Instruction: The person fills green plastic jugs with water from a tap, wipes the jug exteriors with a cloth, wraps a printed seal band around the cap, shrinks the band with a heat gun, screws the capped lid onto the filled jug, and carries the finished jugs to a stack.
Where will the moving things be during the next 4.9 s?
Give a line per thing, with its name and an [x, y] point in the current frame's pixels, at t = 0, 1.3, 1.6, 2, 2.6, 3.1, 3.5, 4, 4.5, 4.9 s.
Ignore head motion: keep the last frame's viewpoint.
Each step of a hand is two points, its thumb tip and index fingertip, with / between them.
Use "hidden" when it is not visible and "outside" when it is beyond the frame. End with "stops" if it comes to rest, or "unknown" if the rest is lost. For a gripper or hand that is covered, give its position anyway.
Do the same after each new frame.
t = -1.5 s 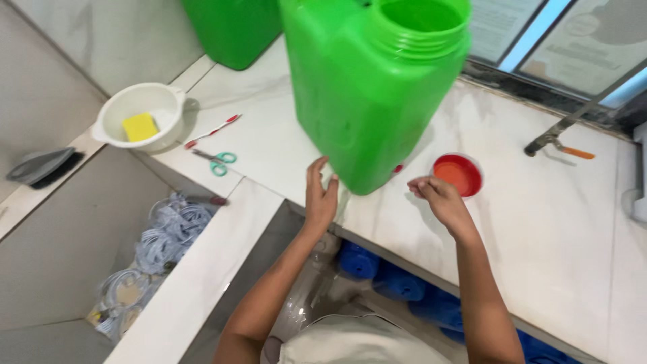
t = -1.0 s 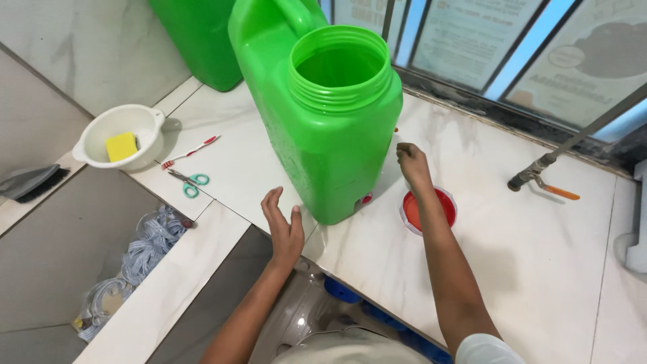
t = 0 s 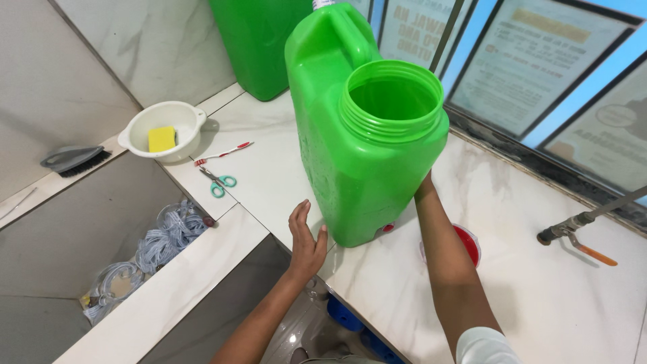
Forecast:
red cap with printed seal band: [460, 247] [498, 260] [554, 326] outside outside outside outside outside outside outside
left hand: [322, 227]/[308, 203] [476, 271]/[466, 267] [516, 306]/[506, 300] outside outside outside outside outside outside [641, 236]/outside
right hand: [407, 130]/[400, 124] [562, 350]/[571, 341] outside outside outside outside outside outside outside outside

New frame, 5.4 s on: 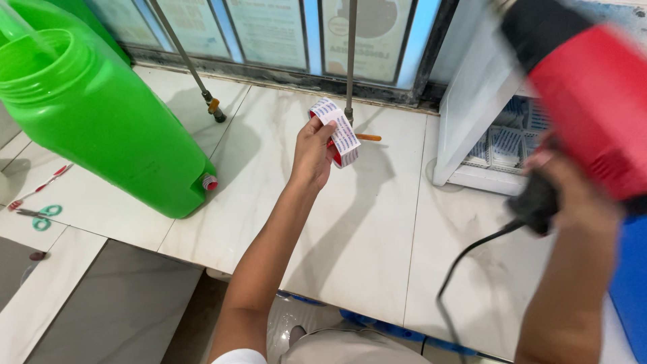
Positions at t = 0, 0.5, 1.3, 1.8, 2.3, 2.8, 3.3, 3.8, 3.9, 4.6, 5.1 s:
red cap with printed seal band: [335, 132] [301, 126] [286, 126] [288, 127] [292, 130] [284, 135] [266, 143] [265, 149] [265, 149] [259, 147] [251, 141]
red and black heat gun: [586, 111] [421, 226] [386, 221] [396, 220] [395, 221] [397, 216] [384, 201] [375, 187] [372, 186] [331, 192] [346, 209]
left hand: [332, 122]/[337, 114] [284, 119]/[289, 110] [264, 120]/[270, 112] [257, 123]/[265, 115] [261, 125]/[269, 119] [247, 133]/[256, 127] [230, 144]/[241, 130] [232, 154]/[243, 137] [234, 154]/[244, 138] [227, 151]/[242, 138] [202, 144]/[228, 134]
right hand: [543, 164]/[550, 148] [405, 254]/[404, 237] [382, 249]/[382, 234] [392, 251]/[390, 236] [389, 254]/[387, 237] [404, 250]/[397, 236] [405, 235]/[392, 228] [403, 221]/[389, 214] [401, 218]/[387, 213] [381, 227]/[368, 217] [379, 246]/[369, 233]

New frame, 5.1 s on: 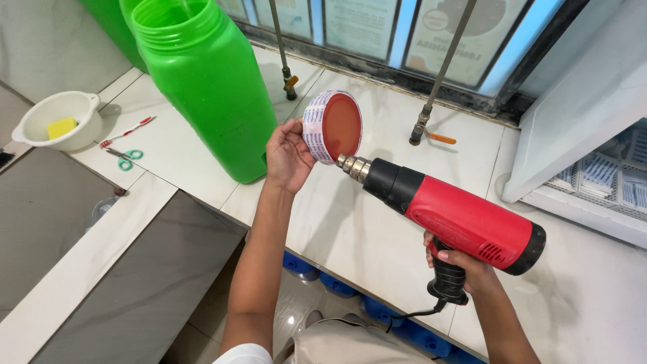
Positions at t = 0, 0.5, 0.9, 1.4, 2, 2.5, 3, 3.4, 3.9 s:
red cap with printed seal band: [334, 126] [334, 136] [334, 129] [331, 127] [320, 128] [326, 130] [327, 116] [341, 127] [353, 138]
red and black heat gun: [452, 215] [475, 217] [471, 215] [455, 219] [449, 215] [462, 202] [461, 200] [465, 192] [468, 185]
left hand: [289, 122]/[314, 116] [289, 133]/[303, 120] [291, 124]/[301, 116] [300, 120]/[307, 118] [290, 132]/[314, 117] [346, 133]/[335, 124] [351, 152]/[353, 139] [352, 164]/[358, 152] [349, 179]/[355, 169]
right hand: [441, 256]/[430, 240] [463, 253]/[449, 242] [458, 250]/[444, 238] [438, 254]/[432, 237] [426, 252]/[421, 234] [436, 243]/[430, 223] [434, 240]/[432, 224] [439, 233]/[435, 217] [445, 227]/[441, 211]

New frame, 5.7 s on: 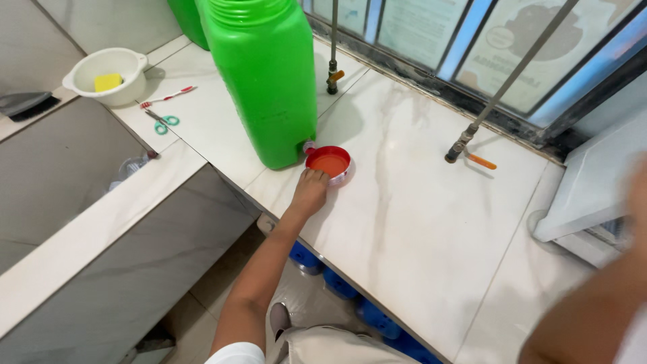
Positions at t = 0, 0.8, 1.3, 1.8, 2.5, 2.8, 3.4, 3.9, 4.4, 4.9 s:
green jug with red caps: [188, 20] [188, 20] outside outside [40, 116] [38, 187] [372, 178] [439, 126] stops
left hand: [324, 186]/[330, 180] [159, 118]/[163, 109] [92, 80]/[96, 73] [167, 87]/[135, 60] [157, 204]/[81, 188] [142, 286]/[79, 243] [365, 261]/[310, 212] [415, 206]/[367, 167] [464, 233]/[477, 215] [543, 254]/[566, 244]
right hand: [571, 164]/[583, 142] [151, 25]/outside outside outside [50, 151]/outside outside [362, 219]/[385, 146] [583, 204]/[595, 184] [635, 246]/[643, 237] [645, 244]/[639, 242]

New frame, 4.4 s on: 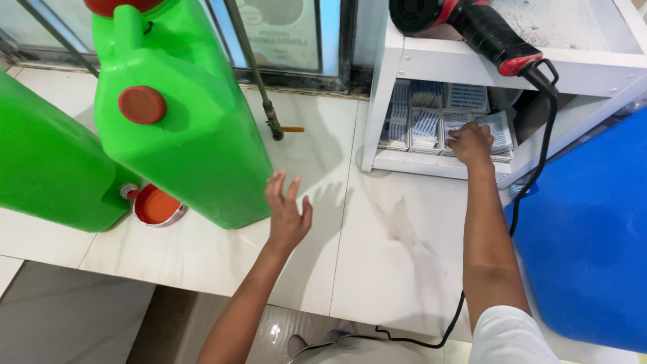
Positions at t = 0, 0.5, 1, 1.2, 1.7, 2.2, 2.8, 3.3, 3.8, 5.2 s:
small printed seal band: hidden [460, 135] [397, 129] [357, 130] [319, 139] [305, 137] [327, 148] [365, 150] [352, 149] [323, 155]
left hand: [304, 197]/[297, 179] [359, 185]/[367, 169] [381, 148]/[375, 138] [361, 136]/[356, 139] [310, 133]/[313, 134] [297, 140]/[300, 142] [313, 148]/[320, 146] [358, 151]/[359, 157] [341, 141]/[351, 151] [316, 148]/[323, 154]
right hand: [444, 139]/[446, 129] [448, 134]/[444, 135] [404, 131]/[409, 110] [365, 143]/[367, 122] [318, 140]/[324, 144] [304, 137]/[312, 145] [330, 146]/[335, 153] [369, 149]/[369, 159] [364, 157]/[356, 153] [330, 178]/[328, 165]

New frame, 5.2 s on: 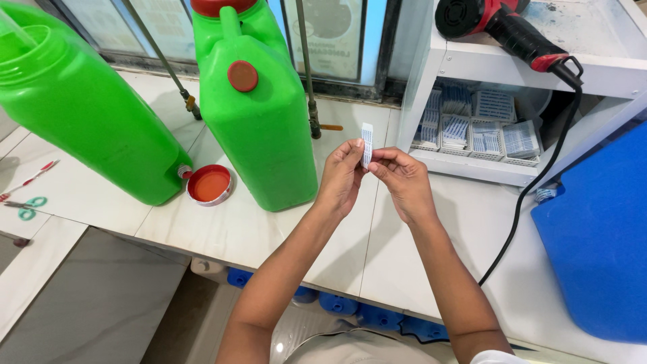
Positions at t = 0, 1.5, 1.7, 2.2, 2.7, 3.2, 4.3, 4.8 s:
small printed seal band: [366, 146] [370, 150] [371, 150] [377, 148] [379, 150] [376, 154] [370, 162] [379, 151]
left hand: [360, 140]/[365, 146] [366, 141]/[373, 150] [367, 144]/[365, 142] [373, 161]/[374, 157] [373, 164]/[372, 160] [368, 160]/[372, 163] [367, 156]/[367, 163] [375, 166]/[377, 155]
right hand: [372, 165]/[370, 154] [381, 159]/[378, 149] [377, 158]/[375, 147] [381, 154]/[379, 148] [383, 156]/[379, 153] [379, 158]/[378, 152] [377, 151]/[376, 161] [383, 149]/[381, 150]

